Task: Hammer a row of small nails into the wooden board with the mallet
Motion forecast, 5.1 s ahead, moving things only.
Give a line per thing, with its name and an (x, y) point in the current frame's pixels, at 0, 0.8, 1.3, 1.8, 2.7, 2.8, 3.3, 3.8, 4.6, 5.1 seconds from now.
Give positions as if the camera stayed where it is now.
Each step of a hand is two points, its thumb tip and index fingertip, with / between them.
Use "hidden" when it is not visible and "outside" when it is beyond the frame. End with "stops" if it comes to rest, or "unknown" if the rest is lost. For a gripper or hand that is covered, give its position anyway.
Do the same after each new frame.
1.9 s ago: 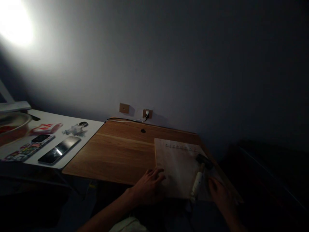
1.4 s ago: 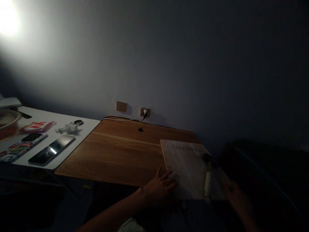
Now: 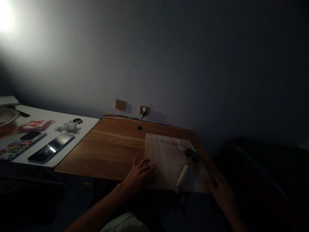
light wooden board: (173, 161) (141, 165) stops
bunch of small nails: (168, 142) (168, 142) (168, 142) (168, 142) (168, 142) (168, 142) (168, 142) hidden hidden (137, 140)
left hand: (154, 178)/(155, 172) (118, 149)/(122, 146) (127, 139)/(130, 141) (130, 134)/(130, 136) (135, 137)/(135, 138) (134, 132)/(135, 135) (134, 141)/(136, 142) (138, 135)/(135, 138) (141, 135)/(139, 136) unknown
right hand: (209, 178)/(207, 180) (173, 151)/(171, 151) (158, 143)/(158, 144) (162, 132)/(162, 137) (152, 135)/(154, 139) (149, 142)/(150, 143) (148, 141)/(149, 140) (152, 130)/(152, 135) (149, 136)/(149, 138) (137, 142)/(136, 141)

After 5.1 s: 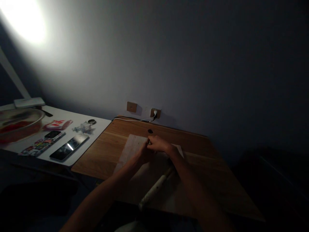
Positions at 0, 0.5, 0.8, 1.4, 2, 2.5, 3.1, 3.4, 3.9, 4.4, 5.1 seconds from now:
black mallet with white handle: (163, 178) (163, 178) (163, 178) (163, 178) (164, 179) (175, 185) (187, 185) (187, 183) (185, 183) (186, 183) (188, 178)
bunch of small nails: (149, 144) (146, 145) (148, 146) (148, 151) (147, 156) stops
right hand: (149, 147)/(148, 146) (152, 137)/(148, 133) (160, 136)/(158, 133) (168, 169)/(164, 164) (160, 182)/(157, 176) (173, 186)/(176, 179) (183, 180)/(182, 178) (183, 180)/(185, 174) (181, 180)/(183, 174) (182, 181)/(184, 175) (182, 173)/(182, 173)

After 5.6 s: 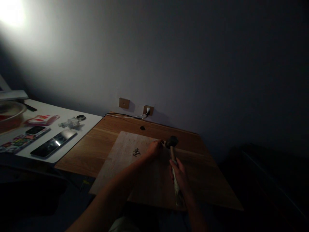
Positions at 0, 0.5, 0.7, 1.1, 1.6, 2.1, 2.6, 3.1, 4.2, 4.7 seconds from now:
light wooden board: (142, 166) (142, 166) (142, 166) (142, 166) (141, 168) (140, 167) (113, 151) (113, 152) (149, 170) (148, 168)
black mallet with white handle: (174, 164) (170, 172) (163, 172) (157, 170) (157, 170) (157, 170) (157, 170) (157, 170) (157, 170) (166, 174)
small nail: (163, 143) (161, 145) (157, 148) (148, 154) hidden hidden hidden hidden hidden hidden
left hand: (160, 148)/(164, 144) (159, 148)/(161, 147) (151, 153)/(151, 153) (133, 162)/(135, 159) (147, 162)/(150, 150) (131, 162)/(137, 150) (77, 157)/(80, 151) (83, 162)/(83, 152) (132, 169)/(136, 162) (152, 155)/(152, 153)
right hand: (169, 159)/(170, 164) (167, 166)/(165, 167) (165, 165)/(158, 169) (162, 172)/(163, 176) (166, 172)/(165, 168) (166, 179)/(169, 170) (133, 163)/(134, 157) (134, 167)/(134, 160) (174, 178)/(170, 173) (166, 165)/(166, 167)

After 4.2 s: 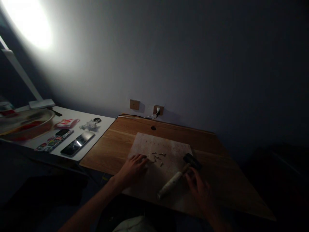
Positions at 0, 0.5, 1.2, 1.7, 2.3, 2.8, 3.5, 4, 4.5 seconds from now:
black mallet with white handle: (179, 175) (180, 174) (189, 179) (195, 180) (195, 179) (195, 179) (198, 179) (196, 169) (191, 168)
left hand: (146, 167)/(149, 161) (165, 154)/(165, 153) (171, 162)/(176, 159) (177, 149)/(179, 150) (177, 148)/(181, 148) (178, 149)/(182, 148) (178, 150)/(182, 149) (177, 150)/(182, 150) (178, 149)/(182, 143)
right hand: (189, 178)/(184, 173) (180, 165)/(179, 167) (188, 167)/(189, 164) (192, 167)/(193, 164) (193, 168)/(191, 166) (192, 168)/(192, 165) (195, 168)/(191, 176) (192, 160)/(191, 153) (186, 160)/(188, 152)

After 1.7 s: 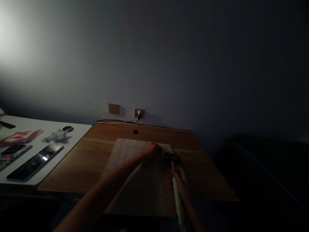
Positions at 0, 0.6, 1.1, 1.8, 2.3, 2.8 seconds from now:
black mallet with white handle: (175, 181) (175, 180) (175, 179) (176, 179) (173, 170) (169, 169)
left hand: (158, 152)/(161, 152) (158, 151)/(163, 150) (159, 151)/(163, 150) (160, 152)/(163, 151) (159, 153)/(163, 152) (159, 151)/(163, 145)
right hand: (171, 168)/(173, 165) (172, 169)/(171, 167) (172, 169)/(173, 165) (173, 169)/(171, 177) (170, 162)/(170, 154) (166, 163)/(168, 153)

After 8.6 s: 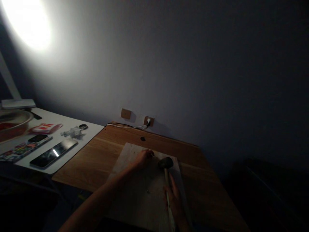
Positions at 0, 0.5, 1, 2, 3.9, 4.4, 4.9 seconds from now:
black mallet with white handle: hidden (168, 188) (167, 186) (167, 186) hidden (157, 174) (172, 190)
left hand: (149, 158)/(154, 156) (149, 158)/(153, 157) (150, 157)/(155, 154) (150, 174)/(152, 172) (144, 157)/(148, 151) unknown

